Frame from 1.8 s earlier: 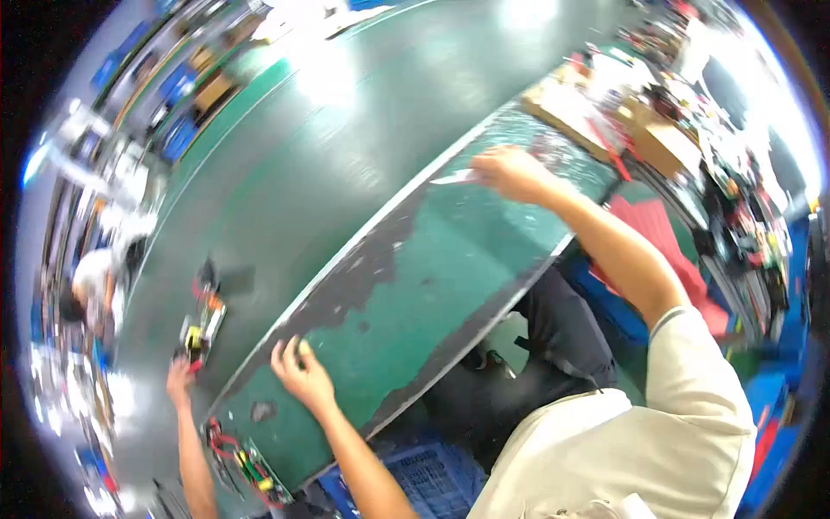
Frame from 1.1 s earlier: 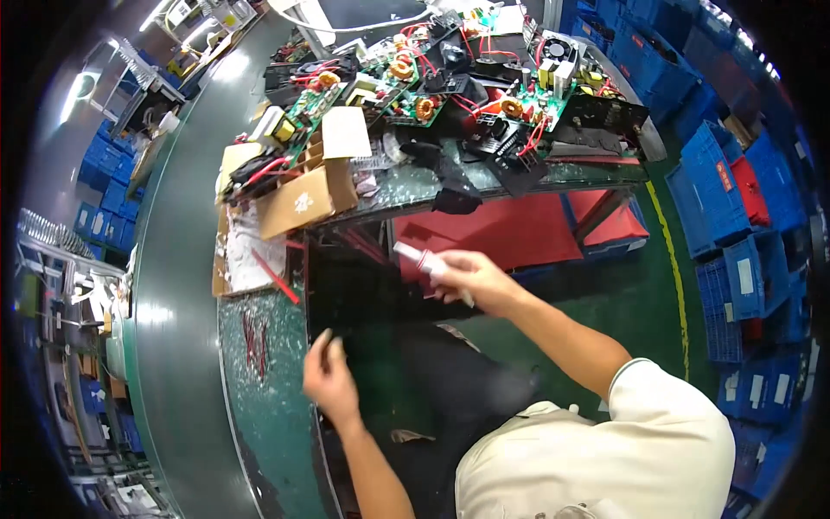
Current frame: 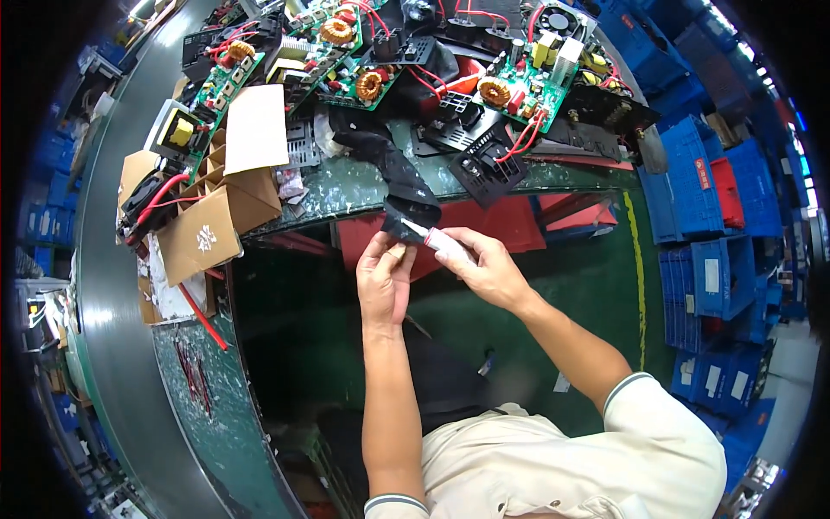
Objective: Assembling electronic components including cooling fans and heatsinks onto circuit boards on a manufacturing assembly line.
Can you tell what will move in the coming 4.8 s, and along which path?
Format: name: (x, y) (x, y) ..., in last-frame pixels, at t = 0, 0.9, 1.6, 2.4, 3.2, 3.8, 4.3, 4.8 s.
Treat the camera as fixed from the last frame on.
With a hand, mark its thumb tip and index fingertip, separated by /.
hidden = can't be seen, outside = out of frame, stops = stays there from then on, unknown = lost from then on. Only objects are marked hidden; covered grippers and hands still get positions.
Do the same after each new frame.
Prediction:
white and pink glue tube: (446, 245) (460, 263) (432, 253) (175, 360) stops
black wiping cloth: (399, 175) (382, 181) (385, 166) (374, 171) stops
left hand: (395, 244)/(393, 228) (368, 222)/(359, 210) (379, 219)/(374, 199) (422, 517)/(417, 514) outside outside outside outside
right hand: (438, 255)/(437, 234) (456, 275)/(448, 257) (439, 258)/(437, 238) (183, 348)/(174, 333) (217, 422)/(205, 423) (257, 478)/(247, 477) stops

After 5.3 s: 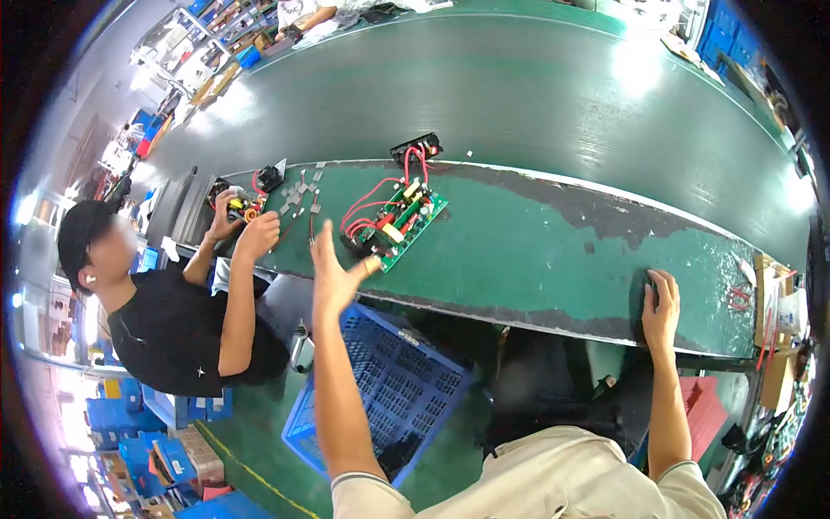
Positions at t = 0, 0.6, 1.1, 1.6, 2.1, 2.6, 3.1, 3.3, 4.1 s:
green circuit board with cooling fan and heatsink: hidden hidden hidden (796, 385) hidden (742, 299) (636, 282) (633, 279) (622, 281)
left hand: (376, 264)/(324, 221) (423, 216)/(417, 174) (716, 241)/(712, 223) (789, 363)/(782, 329) unknown
right hand: (653, 288)/(654, 273) (617, 299)/(628, 277) (783, 389)/(779, 383) unknown

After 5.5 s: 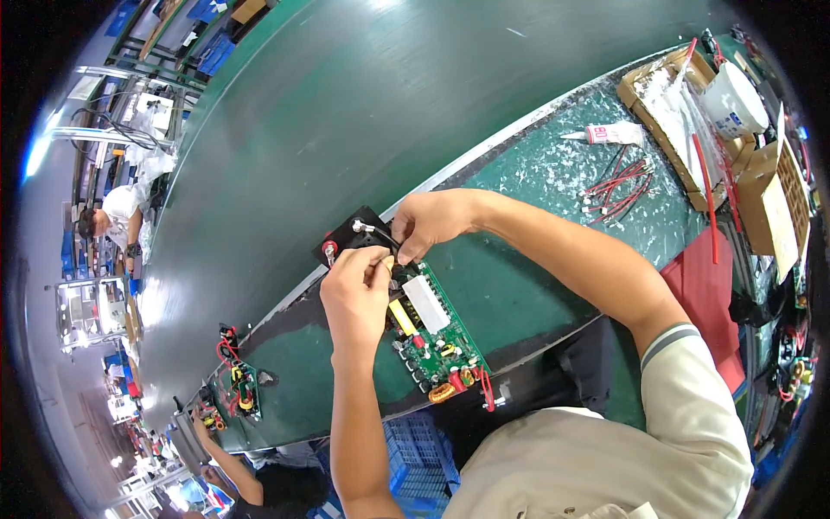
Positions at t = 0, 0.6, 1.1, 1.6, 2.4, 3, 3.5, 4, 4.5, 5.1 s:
left hand: (386, 262)/(383, 251) (395, 261)/(391, 250) (377, 242)/(370, 214) (398, 269)/(385, 220) (422, 299)/(404, 246) (406, 306)/(401, 253) (407, 305)/(403, 250) (403, 302)/(396, 242) stops
right hand: (410, 259)/(401, 256) (411, 252)/(410, 256) (411, 253)/(406, 254) (416, 255)/(411, 255) (427, 254)/(420, 252) (423, 257)/(414, 257) (419, 254)/(412, 251) stops

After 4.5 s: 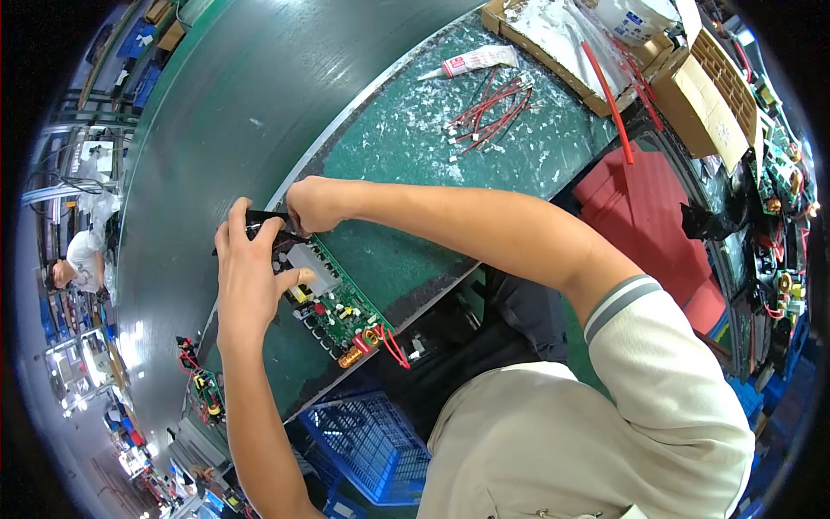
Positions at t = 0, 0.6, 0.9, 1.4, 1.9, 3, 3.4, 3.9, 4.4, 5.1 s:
left hand: (295, 278)/(276, 223) (293, 275)/(277, 221) (293, 276)/(278, 221) (295, 276)/(277, 221) (298, 274)/(278, 230) (303, 276)/(281, 221) (305, 276)/(283, 225) (299, 273)/(281, 220) (293, 279)/(281, 222) (251, 244)/(237, 211)

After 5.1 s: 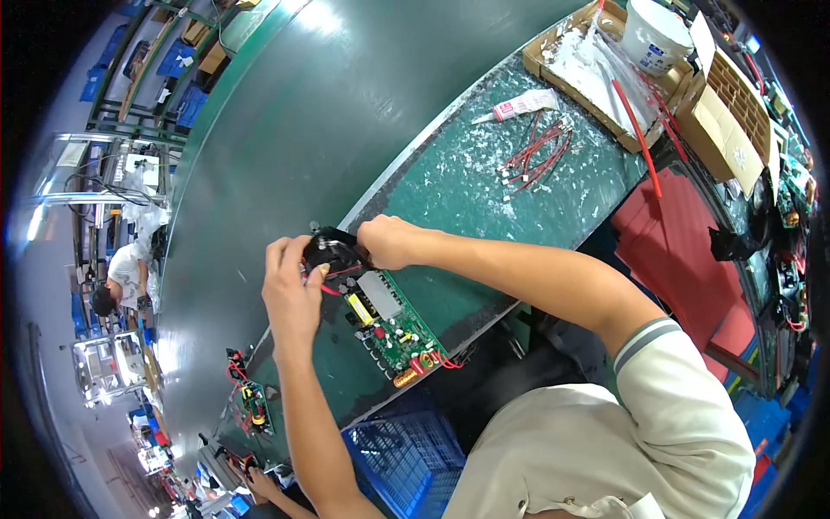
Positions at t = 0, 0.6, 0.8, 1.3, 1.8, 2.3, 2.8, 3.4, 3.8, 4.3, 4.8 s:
white and pink glue tube: (523, 104) (523, 104) (523, 104) (523, 104) (523, 104) (508, 106) (371, 301) (408, 287) (423, 223) (415, 224) (391, 272)
green circuit board with cooling fan and heatsink: (388, 320) (386, 322) (386, 321) (387, 326) (389, 325) (387, 329) (361, 334) (361, 334) (361, 334) (377, 322) (402, 330)
left hand: (316, 270)/(303, 240) (366, 292)/(332, 230) (361, 293)/(340, 239) (362, 289)/(346, 248) (363, 290)/(345, 246) (345, 291)/(317, 261) (387, 286)/(335, 258) (397, 346)/(366, 293) (375, 304)/(355, 277) (387, 294)/(335, 257) (380, 300)/(332, 272)
right hand: (374, 258)/(368, 257) (376, 259)/(373, 254) (379, 257)/(372, 254) (377, 257)/(374, 253) (373, 260)/(373, 251) (514, 109)/(488, 83) (411, 284)/(380, 266) (427, 262)/(402, 258) (426, 210)/(412, 211) (443, 190)/(412, 202) (399, 258)/(378, 253)

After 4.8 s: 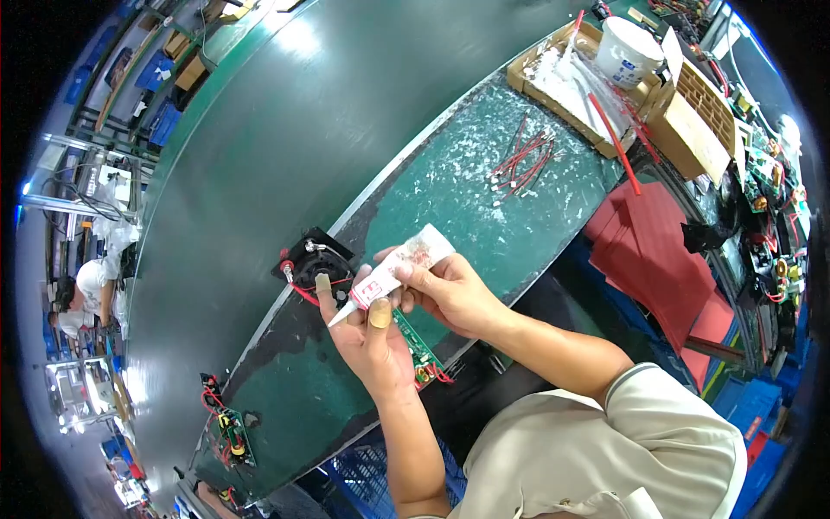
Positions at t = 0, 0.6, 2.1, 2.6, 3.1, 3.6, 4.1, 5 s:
white and pink glue tube: (398, 269) (408, 277) (428, 253) (421, 248) (411, 245) (406, 252) stops
green circuit board with cooling fan and heatsink: (402, 336) (402, 336) (402, 336) (402, 336) (383, 334) stops
left hand: (384, 300)/(325, 277) (396, 302)/(331, 283) (410, 277)/(351, 263) (407, 275)/(347, 258) (388, 306)/(353, 261) stops
right hand: (406, 255)/(379, 254) (440, 235)/(416, 257) (447, 215)/(418, 235) (449, 210)/(413, 232) (427, 230)/(414, 240) (425, 240)/(415, 245) stops

